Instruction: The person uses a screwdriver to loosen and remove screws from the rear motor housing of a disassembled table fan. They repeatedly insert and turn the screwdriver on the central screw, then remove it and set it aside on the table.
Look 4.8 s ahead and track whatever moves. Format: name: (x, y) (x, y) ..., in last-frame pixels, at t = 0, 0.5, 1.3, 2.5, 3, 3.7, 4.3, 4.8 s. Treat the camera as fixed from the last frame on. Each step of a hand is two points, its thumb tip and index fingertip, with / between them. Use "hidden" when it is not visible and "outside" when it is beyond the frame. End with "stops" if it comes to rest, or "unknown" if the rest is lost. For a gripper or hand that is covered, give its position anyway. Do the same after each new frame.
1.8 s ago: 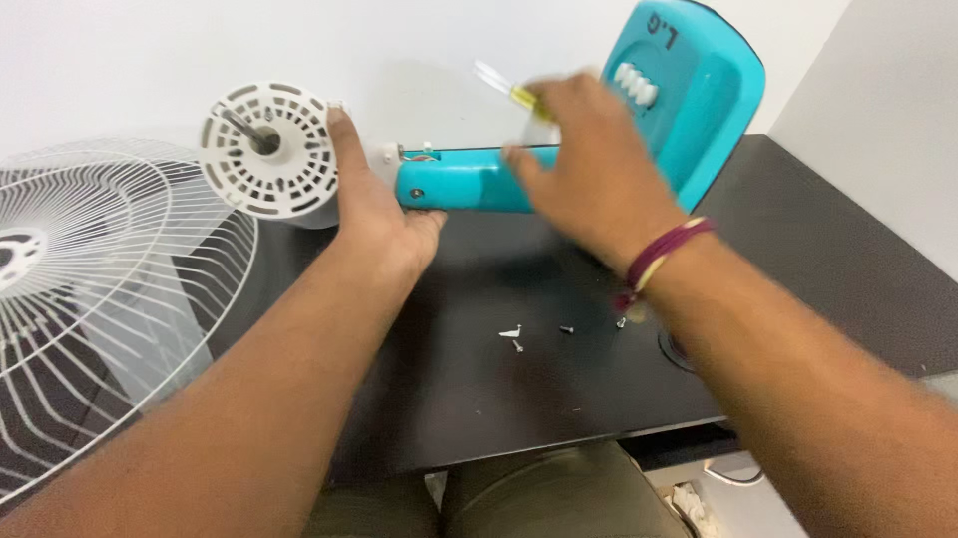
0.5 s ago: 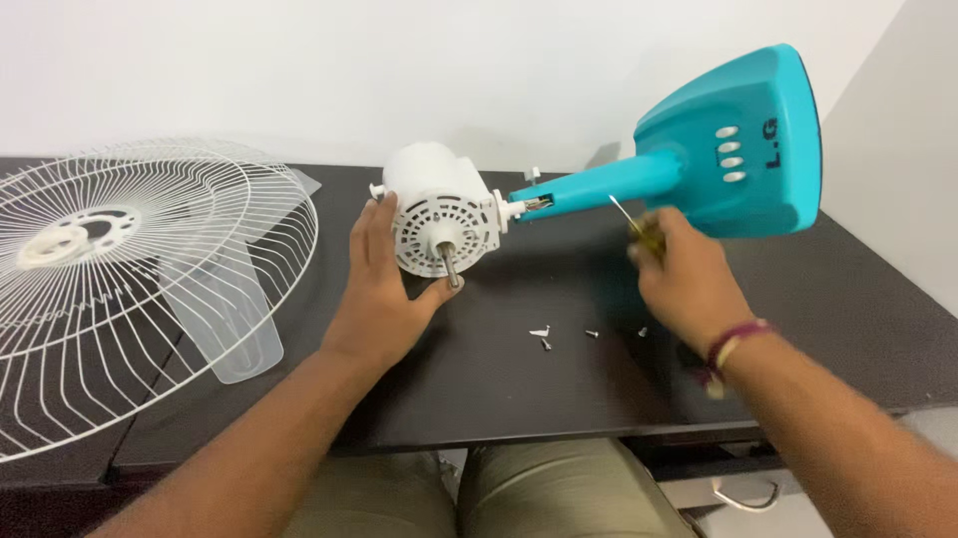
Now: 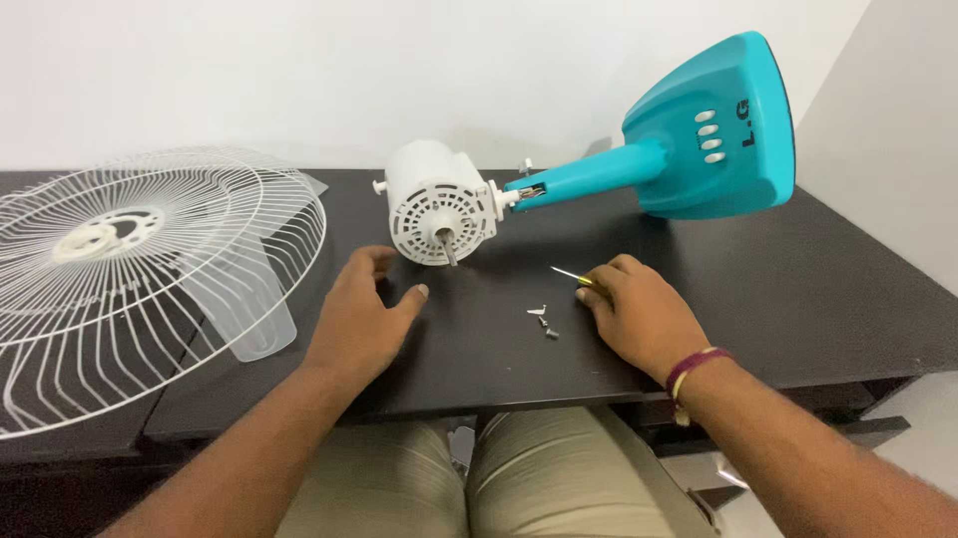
teal table fan body with white motor: (581, 176) (581, 176) (581, 176) (581, 176) (567, 169) (569, 164) (554, 170) (544, 173)
yellow-handled screwdriver: (587, 281) (640, 259) (519, 332) (516, 282) (504, 228) (513, 207) (515, 171) (489, 161)
small metal screw: (551, 333) (512, 352) (512, 352) hidden hidden hidden hidden hidden
left hand: (424, 290)/(386, 255) (426, 299)/(412, 296) (428, 304)/(417, 302) (425, 295)/(393, 242) (450, 286)/(411, 190) (451, 229)/(415, 147) (454, 172)/(419, 132) (453, 180)/(424, 146)
right hand: (585, 294)/(590, 289) (628, 268)/(629, 256) (503, 369)/(514, 332) (497, 304)/(506, 303) (475, 250)/(478, 245) (484, 221)/(489, 213) (484, 188)/(489, 178) (464, 178)/(471, 171)

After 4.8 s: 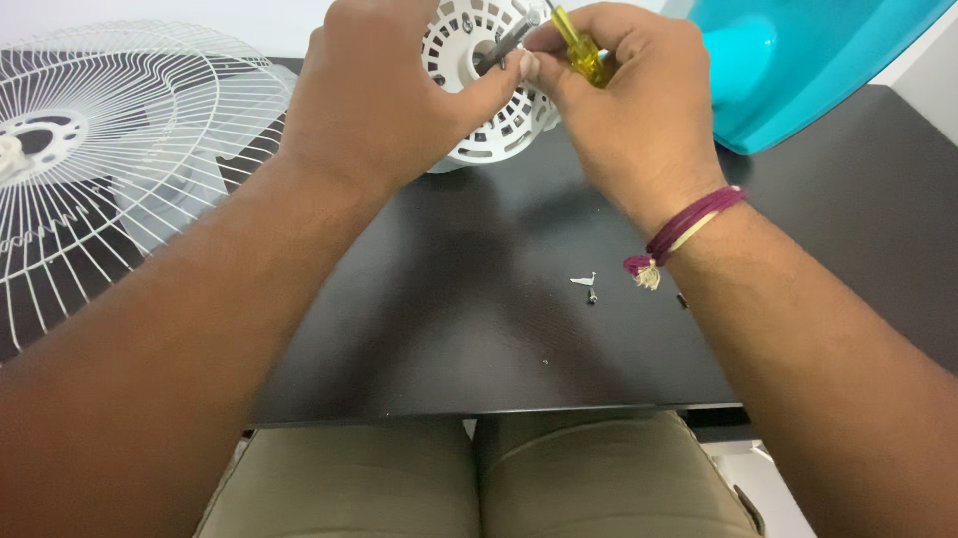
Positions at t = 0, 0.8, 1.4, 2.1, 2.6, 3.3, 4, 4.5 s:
teal table fan body with white motor: (636, 75) (645, 69) (656, 63) (659, 62) (664, 63) stops
yellow-handled screwdriver: (573, 40) (564, 27) (597, 28) (612, 91) (609, 78) (613, 36) (599, 25) (586, 37)
left hand: (514, 69)/(472, 7) (519, 68)/outside (520, 67)/outside (515, 73)/outside (520, 75)/outside (522, 71)/outside stops
right hand: (531, 67)/(542, 57) (526, 65)/(542, 52) (598, 55)/(596, 2) (608, 110)/(606, 67) (609, 95)/(602, 50) (611, 59)/(622, 12) (572, 7)/outside outside

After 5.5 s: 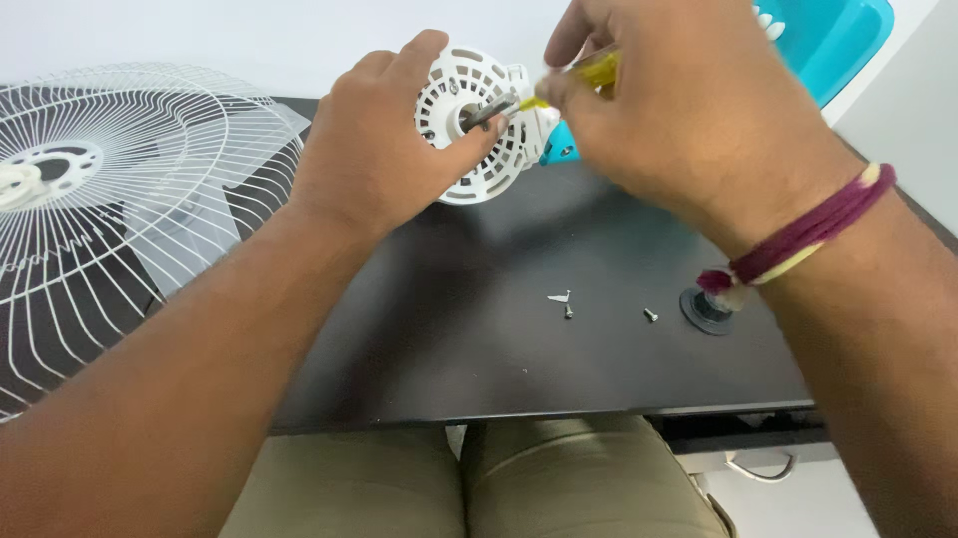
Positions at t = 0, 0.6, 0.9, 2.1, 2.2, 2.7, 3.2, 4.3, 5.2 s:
yellow-handled screwdriver: (551, 94) (542, 88) (549, 91) (543, 94) (543, 94) (548, 92) (548, 102) (532, 138) (552, 130)
right hand: (549, 85)/(566, 65) (546, 63)/(565, 35) (547, 78)/(570, 36) (553, 72)/(597, 64) (548, 74)/(606, 75) (538, 86)/(564, 57) (540, 82)/(582, 68) (532, 108)/(577, 121) (570, 147)/(567, 113)

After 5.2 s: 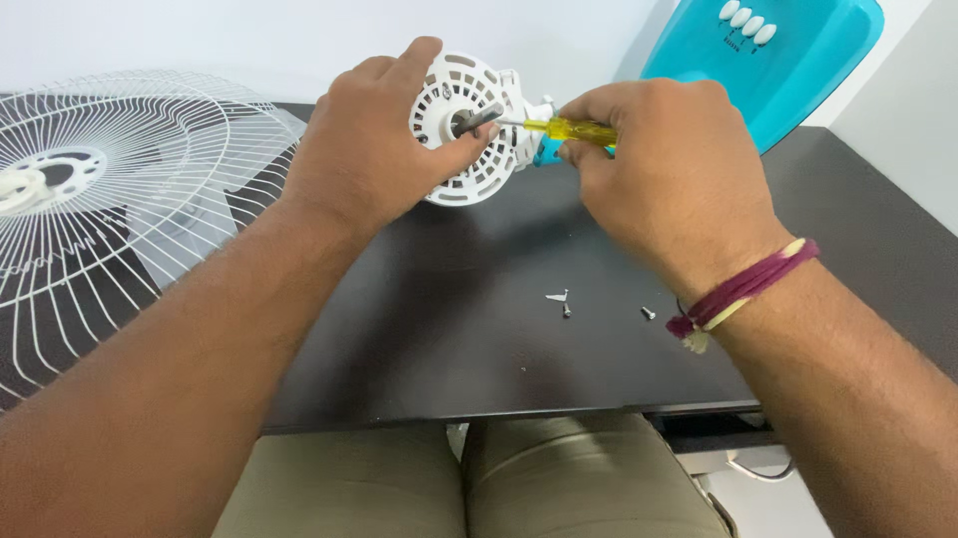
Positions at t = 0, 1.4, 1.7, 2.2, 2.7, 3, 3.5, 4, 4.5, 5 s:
teal table fan body with white motor: (606, 124) (604, 125) (608, 126) (609, 127) (613, 124) (611, 127) (633, 116) (644, 114) (630, 124) (630, 124)
yellow-handled screwdriver: (555, 129) (506, 129) (517, 129) (545, 133) (511, 131) (512, 134) (524, 140) (576, 159) (590, 179) (605, 203)
left hand: (484, 138)/(430, 51) (481, 136)/(432, 43) (482, 143)/(429, 49) (482, 141)/(430, 48) (477, 150)/(426, 44) (474, 153)/(426, 46) (470, 171)/(435, 50) (452, 209)/(441, 94) (418, 208)/(414, 99) (420, 197)/(407, 200)
right hand: (573, 146)/(570, 112) (524, 134)/(577, 156) (526, 107)/(577, 136) (522, 142)/(559, 130) (523, 125)/(562, 139) (527, 126)/(567, 150) (538, 145)/(565, 146) (566, 186)/(587, 170) (585, 198)/(600, 186) (601, 240)/(602, 223)

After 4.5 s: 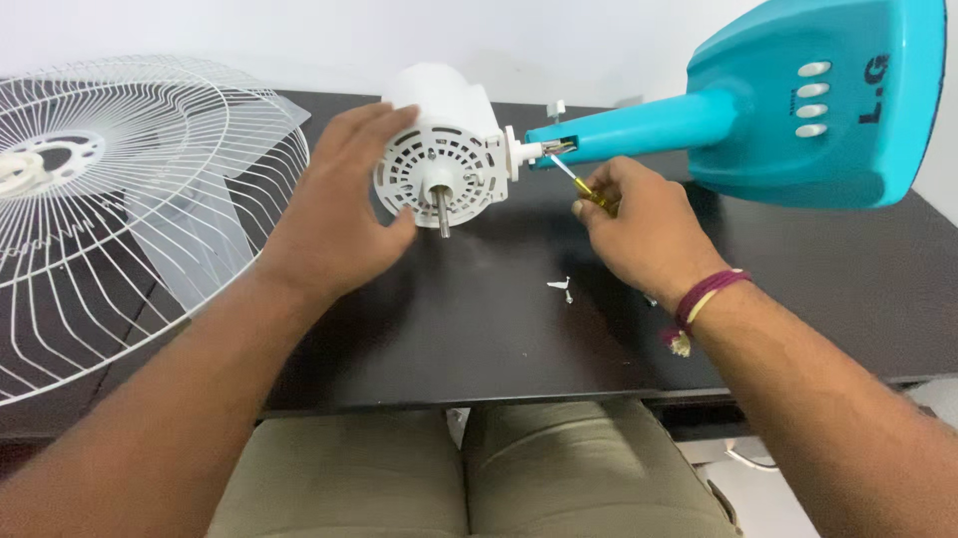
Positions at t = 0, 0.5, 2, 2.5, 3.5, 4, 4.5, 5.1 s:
teal table fan body with white motor: (626, 131) (626, 131) (626, 131) (626, 131) (627, 154) (612, 154) (607, 159) (619, 164)
yellow-handled screwdriver: (585, 190) (599, 214) (654, 237) (571, 277) (589, 261) (586, 261) (595, 203) (573, 178)
left hand: (414, 217)/(411, 111) (417, 205)/(403, 208) (416, 285)/(408, 279) (412, 279)/(406, 271) (463, 228)/(453, 219) (494, 93)/(477, 91) (499, 70)/(465, 73) (471, 246)/(430, 81)
right hand: (580, 209)/(595, 196) (594, 251)/(596, 234) (621, 246)/(616, 261) (566, 293)/(559, 283) (569, 287)/(570, 273) (568, 288)/(567, 276) (544, 211)/(551, 207) (521, 185)/(528, 200)

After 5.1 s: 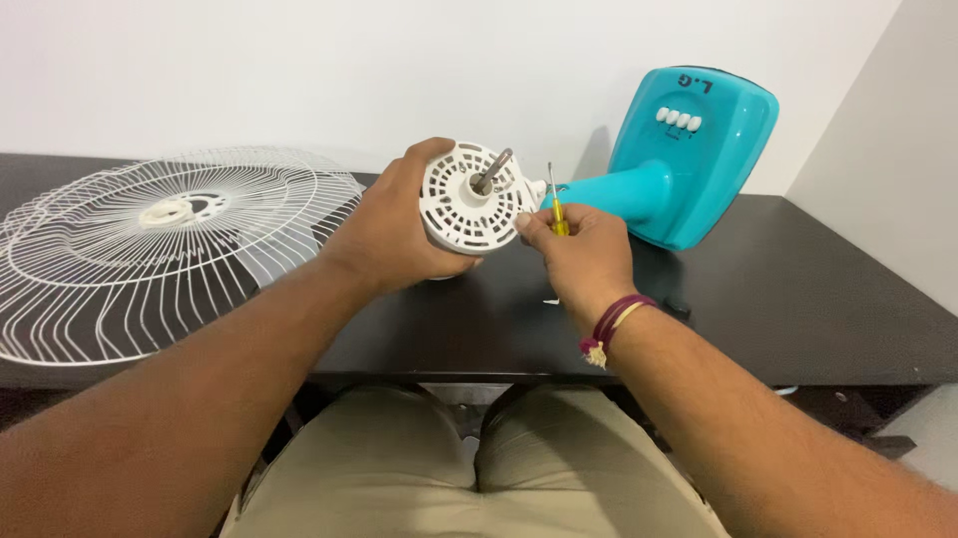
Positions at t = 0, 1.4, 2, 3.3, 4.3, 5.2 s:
yellow-handled screwdriver: (558, 212) (446, 185) (452, 185) (453, 198) stops
right hand: (518, 219)/(525, 231) (466, 204)/(471, 192) (443, 194)/(464, 178) (467, 218)/(453, 185) (464, 207)/(459, 189) (473, 209)/(469, 188)

